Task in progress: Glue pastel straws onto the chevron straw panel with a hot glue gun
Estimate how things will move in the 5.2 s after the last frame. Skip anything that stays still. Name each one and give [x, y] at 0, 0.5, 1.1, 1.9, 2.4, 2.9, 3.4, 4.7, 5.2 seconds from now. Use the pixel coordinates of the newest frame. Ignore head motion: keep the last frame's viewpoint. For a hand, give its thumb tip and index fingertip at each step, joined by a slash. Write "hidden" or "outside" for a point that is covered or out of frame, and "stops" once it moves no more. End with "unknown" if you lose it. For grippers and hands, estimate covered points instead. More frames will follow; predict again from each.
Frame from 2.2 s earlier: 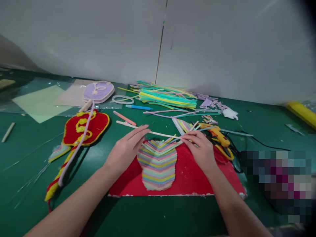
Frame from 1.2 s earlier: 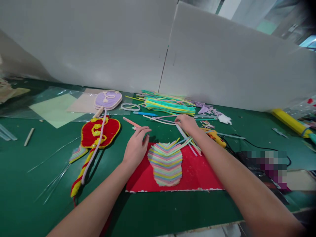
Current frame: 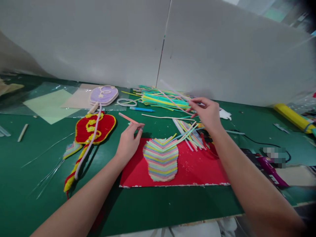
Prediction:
lavender pipe-cleaner straw: [184, 97] [181, 117] [184, 151] [183, 153] [185, 150] [183, 148] [178, 148] stops
left hand: [142, 129]/[145, 126] [141, 128]/[145, 126] [163, 176]/[164, 152] [163, 173]/[159, 152] [162, 168]/[158, 151] [161, 172]/[159, 151] [160, 171]/[162, 152] [161, 172]/[158, 151] [161, 171]/[159, 151]
right hand: [187, 103]/[186, 104] [183, 115]/[182, 117] [182, 160]/[177, 160] [178, 164]/[173, 164] [179, 161]/[175, 161] [180, 158]/[176, 158] [180, 156]/[175, 156] [167, 153]/[165, 153] [168, 154]/[164, 153]

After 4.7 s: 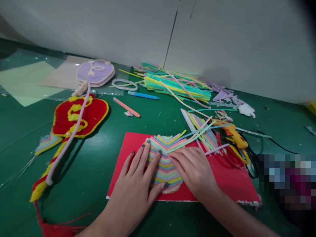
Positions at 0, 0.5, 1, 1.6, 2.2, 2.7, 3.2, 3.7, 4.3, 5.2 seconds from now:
lavender pipe-cleaner straw: [187, 157] [188, 158] [189, 161] [188, 150] [181, 144] [183, 146] stops
left hand: [163, 181]/[161, 154] [162, 180]/[162, 154] [161, 180]/[161, 154] [162, 180]/[161, 155] [162, 179]/[163, 154] [164, 179]/[165, 156] [161, 179]/[165, 156] [162, 179]/[166, 155] [166, 180]/[168, 153] unknown
right hand: [172, 158]/[169, 157] [173, 159]/[168, 157] [171, 158]/[169, 155] [173, 156]/[168, 156] [182, 152]/[177, 152] [188, 146]/[185, 147] [189, 148]/[188, 149] stops

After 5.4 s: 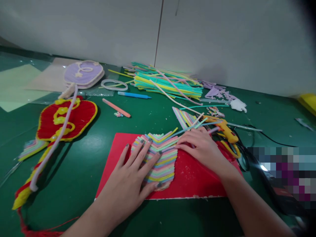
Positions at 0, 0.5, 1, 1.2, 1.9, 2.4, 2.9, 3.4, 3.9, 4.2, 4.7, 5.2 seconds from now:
right hand: [177, 144]/[178, 147] [176, 145]/[178, 146] [179, 141]/[180, 143] [179, 141]/[179, 142] [172, 168]/[171, 146] [171, 169]/[166, 149] stops

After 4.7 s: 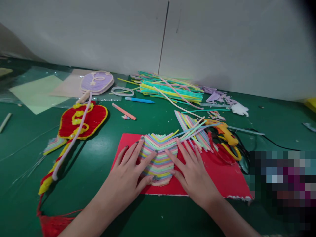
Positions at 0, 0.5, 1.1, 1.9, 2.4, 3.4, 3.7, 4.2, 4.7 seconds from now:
yellow-orange hot glue gun: [226, 132] [226, 132] [226, 132] [223, 129] [252, 115] [210, 117] [211, 117] [193, 128] [191, 133]
left hand: [149, 174]/[156, 153] [149, 173]/[156, 153] [149, 164]/[152, 144] [165, 154]/[170, 140] [164, 154]/[169, 140] [149, 140]/[149, 138] [148, 139]/[147, 137] [145, 135]/[146, 134] [149, 146]/[150, 146]
right hand: [172, 168]/[166, 150] [172, 168]/[166, 149] [171, 169]/[166, 150] [223, 130]/[227, 132] [255, 120]/[253, 122] [212, 128]/[214, 122] [213, 128]/[216, 122] [189, 140]/[198, 129] [189, 147]/[197, 135]

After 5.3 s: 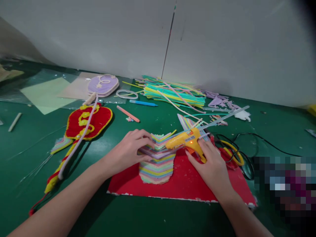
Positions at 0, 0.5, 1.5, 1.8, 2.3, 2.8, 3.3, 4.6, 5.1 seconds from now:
lavender pipe-cleaner straw: [170, 151] [170, 152] [170, 152] [171, 151] [172, 151] [173, 150] [174, 150] stops
yellow-orange hot glue gun: [188, 140] [186, 140] [190, 140] [192, 141] [196, 140] [200, 139] [203, 139] [229, 139] [229, 139]
left hand: [150, 158]/[154, 150] [148, 157]/[155, 145] [149, 158]/[155, 146] [149, 158]/[155, 146] [149, 157]/[155, 146] [149, 157]/[155, 146] [149, 157]/[154, 146] [148, 148]/[148, 153] [147, 148]/[149, 154]
right hand: [189, 152]/[194, 140] [190, 153]/[192, 141] [195, 153]/[195, 141] [196, 153]/[197, 141] [199, 152]/[201, 142] [204, 152]/[205, 141] [206, 151]/[207, 140] [189, 143]/[186, 141] [190, 143]/[188, 143]

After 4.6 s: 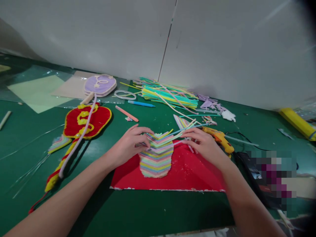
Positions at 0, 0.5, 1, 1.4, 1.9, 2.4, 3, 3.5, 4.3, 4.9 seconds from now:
left hand: [148, 146]/[148, 150] [148, 145]/[149, 151] [147, 144]/[151, 147] [146, 142]/[150, 145] [146, 147]/[155, 142] [168, 176]/[159, 150] stops
right hand: [185, 140]/[182, 139] [186, 140]/[184, 141] [184, 136]/[184, 139] [184, 137]/[184, 139] [183, 138]/[183, 139] [183, 138]/[183, 140] [182, 136]/[181, 138] [181, 139]/[177, 137] [176, 154]/[173, 141] [175, 151]/[173, 138]

